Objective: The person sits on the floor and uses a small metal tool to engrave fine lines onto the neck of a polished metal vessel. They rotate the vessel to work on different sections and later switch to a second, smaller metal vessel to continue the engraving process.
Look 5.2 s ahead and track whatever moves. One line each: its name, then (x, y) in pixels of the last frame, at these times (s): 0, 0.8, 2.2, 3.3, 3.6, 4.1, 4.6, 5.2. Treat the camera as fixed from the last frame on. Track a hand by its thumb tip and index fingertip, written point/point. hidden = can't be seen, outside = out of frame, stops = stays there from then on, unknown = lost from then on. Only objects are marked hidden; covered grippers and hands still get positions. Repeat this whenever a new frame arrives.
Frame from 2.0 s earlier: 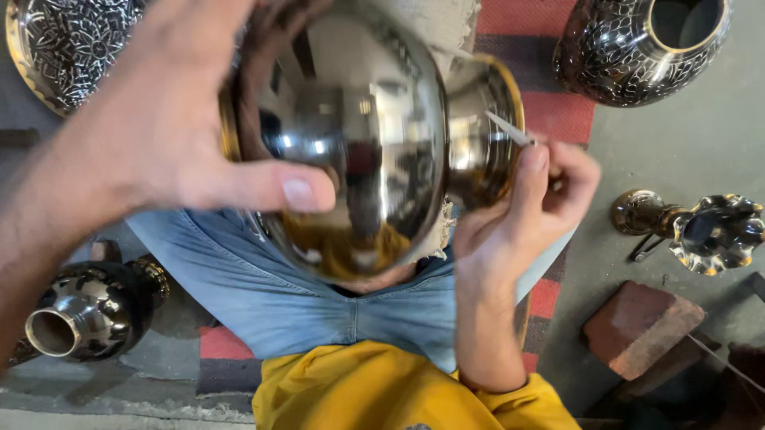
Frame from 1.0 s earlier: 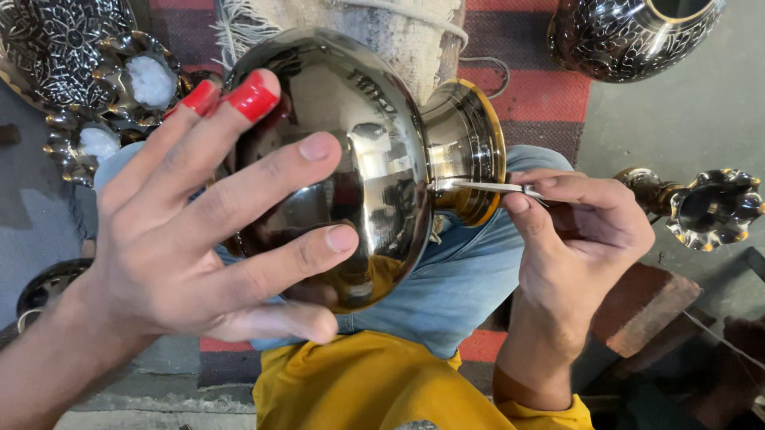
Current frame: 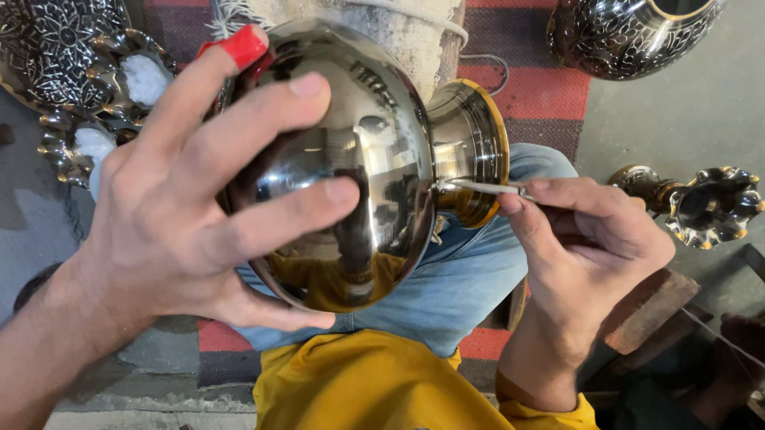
plain polished dark metal vase: (349, 162) (350, 145) (347, 143) (343, 147) (348, 157) (343, 164) (350, 167) (347, 152)
left hand: (333, 308)/(344, 197) (312, 296)/(326, 67) (298, 296)/(353, 103) (305, 278)/outside (305, 299)/(382, 169) (317, 308)/(371, 108) (322, 304)/(357, 121) (321, 296)/(324, 48)

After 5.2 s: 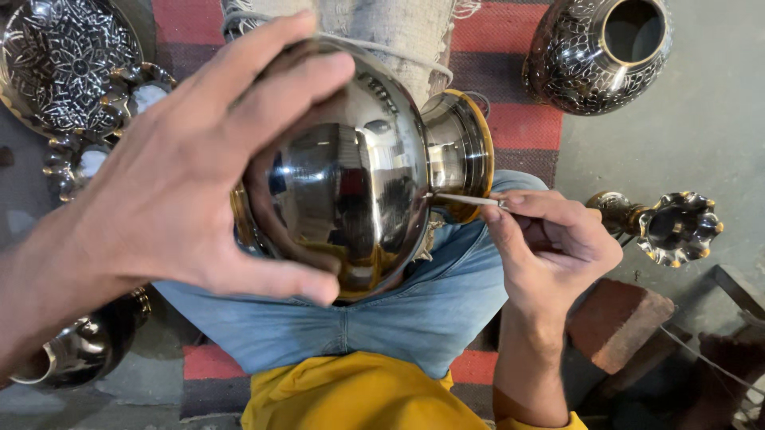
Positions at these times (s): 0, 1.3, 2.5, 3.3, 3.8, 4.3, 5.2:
plain polished dark metal vase: (350, 167) (353, 183) (357, 153) (347, 141) (345, 138) (343, 134) (349, 157)
wooden-handled engraving tool: (500, 203) (505, 208) (499, 193) (501, 183) (498, 179) (490, 183) (514, 180)
left hand: (321, 303)/(336, 79) (317, 310)/(346, 112) (318, 294)/(341, 104) (315, 253)/(306, 16) (320, 217)/outside (317, 171)/outside (295, 302)/(352, 167)
right hand: (495, 206)/(515, 205) (501, 210)/(522, 208) (500, 197)/(520, 197) (498, 189)/(519, 193) (493, 188)/(515, 190) (487, 188)/(508, 189) (506, 181)/(532, 182)

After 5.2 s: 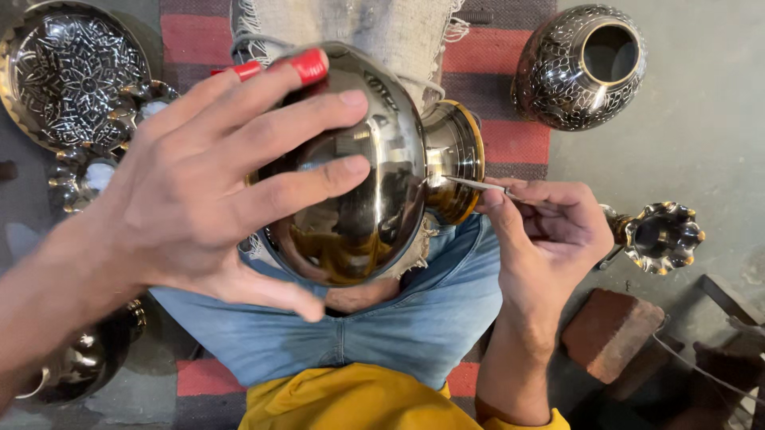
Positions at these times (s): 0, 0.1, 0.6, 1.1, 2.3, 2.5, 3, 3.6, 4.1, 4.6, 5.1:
left hand: (296, 305)/(353, 173) (271, 293)/(362, 179) (274, 284)/(348, 162) (266, 279)/(370, 168) (292, 281)/(368, 91) (283, 289)/(380, 154) (292, 282)/(365, 108) (303, 268)/(377, 55) (297, 237)/(352, 33) (294, 264)/(359, 87) (306, 283)/(388, 118)
right hand: (497, 190)/(521, 192) (497, 188)/(521, 189) (496, 189)/(517, 198) (497, 185)/(517, 194) (492, 194)/(513, 202) (494, 188)/(515, 198) (490, 198)/(512, 204) (488, 196)/(511, 207) (492, 192)/(513, 203) (493, 186)/(516, 197) (497, 180)/(518, 194)

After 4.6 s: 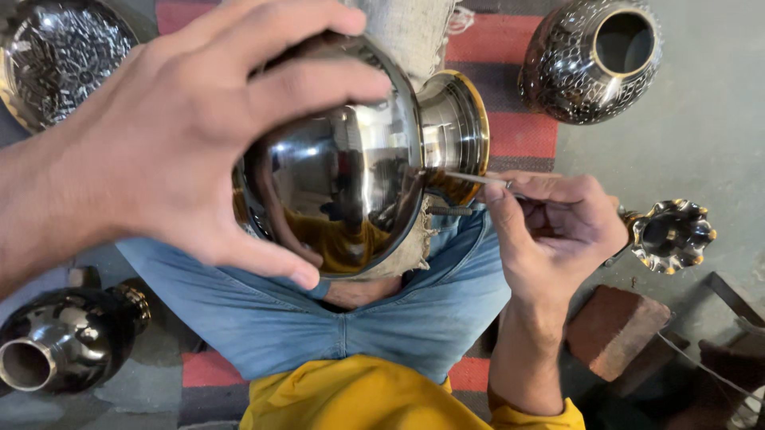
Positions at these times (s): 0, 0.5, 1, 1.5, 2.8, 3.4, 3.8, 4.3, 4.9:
plain polished dark metal vase: (347, 153) (351, 165) (347, 166) (345, 154) (342, 145) (343, 144) (362, 136) (365, 145) (322, 119)
wooden-handled engraving tool: (504, 183) (510, 178) (504, 185) (504, 182) (499, 181) (549, 243) (539, 227) (477, 330) (610, 275)
left hand: (292, 265)/(358, 84) (304, 284)/(388, 117) (315, 290)/(396, 101) (319, 248)/(368, 19) (308, 241)/(348, 26) (310, 230)/(304, 19) (315, 225)/(225, 74) (377, 304)/(337, 283) (293, 215)/(261, 213)
right hand: (498, 184)/(521, 195) (501, 178)/(524, 192) (499, 187)/(523, 197) (499, 184)/(520, 195) (493, 181)/(516, 187) (507, 190)/(558, 208) (492, 180)/(537, 203) (417, 271)/(464, 300) (578, 236)/(609, 264)

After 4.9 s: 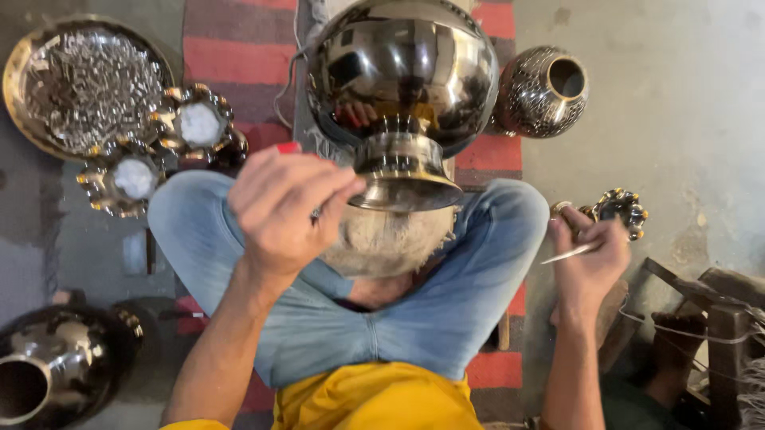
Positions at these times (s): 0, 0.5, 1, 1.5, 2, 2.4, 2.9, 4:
plain polished dark metal vase: (402, 98) (408, 104) (406, 99) (419, 106) (417, 103) stops
wooden-handled engraving tool: (586, 248) (597, 226) (558, 117) (546, 103) (523, 111) (521, 119) (530, 118) (537, 113)
left hand: (363, 183)/(345, 176) (357, 141)/(361, 150) (398, 167)/(358, 146) (414, 238)/(353, 213) (417, 232)/(362, 211) (426, 217)/(368, 206) (429, 219)/(365, 208) (416, 216)/(385, 187)
right hand: (556, 222)/(584, 240) (589, 223)/(607, 218) (474, 125)/(489, 118) (453, 120)/(450, 108) (460, 119)/(439, 99) (458, 132)/(447, 114) (465, 142)/(461, 123) (458, 117)/(458, 113)

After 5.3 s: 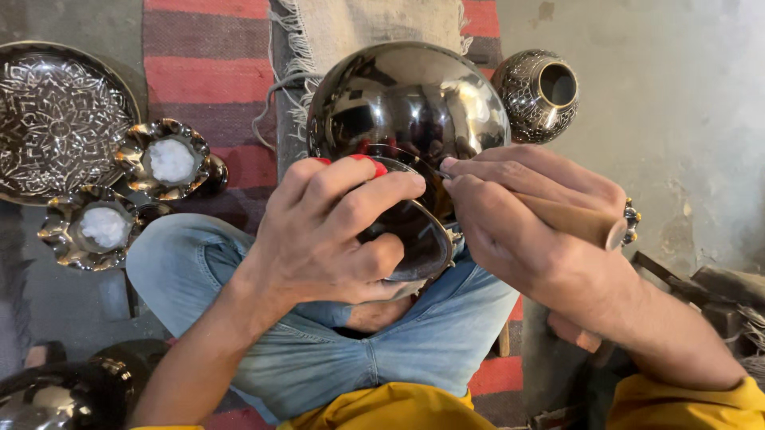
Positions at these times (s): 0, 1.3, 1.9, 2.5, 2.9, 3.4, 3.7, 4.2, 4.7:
wooden-handled engraving tool: (550, 213) (571, 206) (573, 208) (569, 208) (573, 209) (568, 210) (569, 207) (565, 218) (565, 215)
left hand: (420, 252)/(388, 240) (415, 246)/(392, 245) (450, 248)/(380, 228) (430, 264)/(390, 245) (449, 248)/(387, 236) (426, 244)/(398, 236) (436, 251)/(389, 240) (450, 252)/(379, 224) (439, 252)/(387, 247)
right hand: (465, 197)/(464, 188) (468, 170)/(482, 180) (473, 183)/(488, 191) (471, 173)/(484, 181) (476, 179)/(484, 186) (465, 166)/(483, 182) (473, 180)/(486, 186) (470, 187)/(484, 195) (470, 177)/(480, 183)

